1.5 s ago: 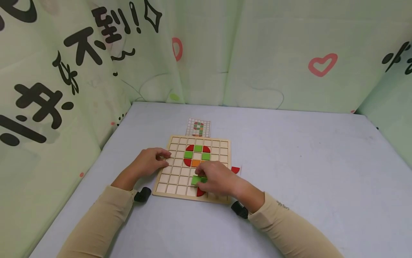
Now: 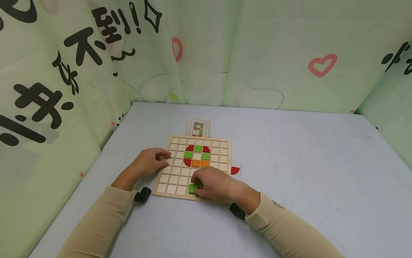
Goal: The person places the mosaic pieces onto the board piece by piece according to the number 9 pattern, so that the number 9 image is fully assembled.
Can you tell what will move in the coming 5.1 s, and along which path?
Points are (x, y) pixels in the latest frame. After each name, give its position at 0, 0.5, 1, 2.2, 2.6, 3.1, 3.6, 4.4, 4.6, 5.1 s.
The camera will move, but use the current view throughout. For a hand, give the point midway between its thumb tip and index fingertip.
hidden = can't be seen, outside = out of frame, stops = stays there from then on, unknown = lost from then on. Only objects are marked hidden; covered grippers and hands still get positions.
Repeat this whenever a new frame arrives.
right hand: (198, 187) (199, 188) (199, 188) (199, 188) (199, 188) (198, 188) (198, 189) (211, 177) (215, 172) (225, 167)

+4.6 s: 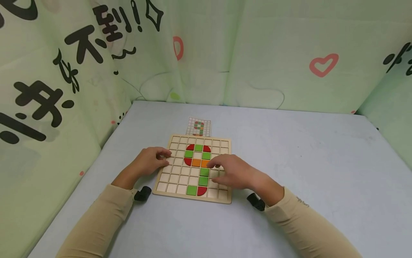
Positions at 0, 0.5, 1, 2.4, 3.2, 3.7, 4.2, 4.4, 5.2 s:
red quarter-circle mosaic tile: (235, 170) (235, 170) (235, 170) (235, 170) (235, 170) (235, 169) (235, 168) (235, 168) (229, 164)
right hand: (216, 172) (226, 167) (235, 165) (240, 167) (241, 167) (239, 169) (240, 167) (241, 167) (234, 164)

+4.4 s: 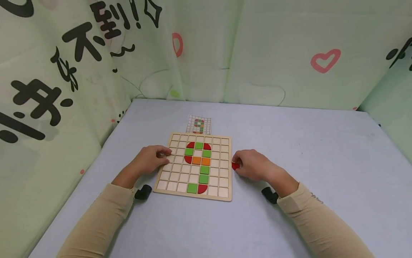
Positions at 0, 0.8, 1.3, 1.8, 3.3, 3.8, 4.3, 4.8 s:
red quarter-circle mosaic tile: (236, 166) (230, 162) (220, 163) (214, 165) (191, 176) (185, 180) (184, 186) (184, 186)
right hand: (241, 165) (235, 162) (226, 163) (219, 165) (196, 176) (191, 179) (191, 184) (191, 185)

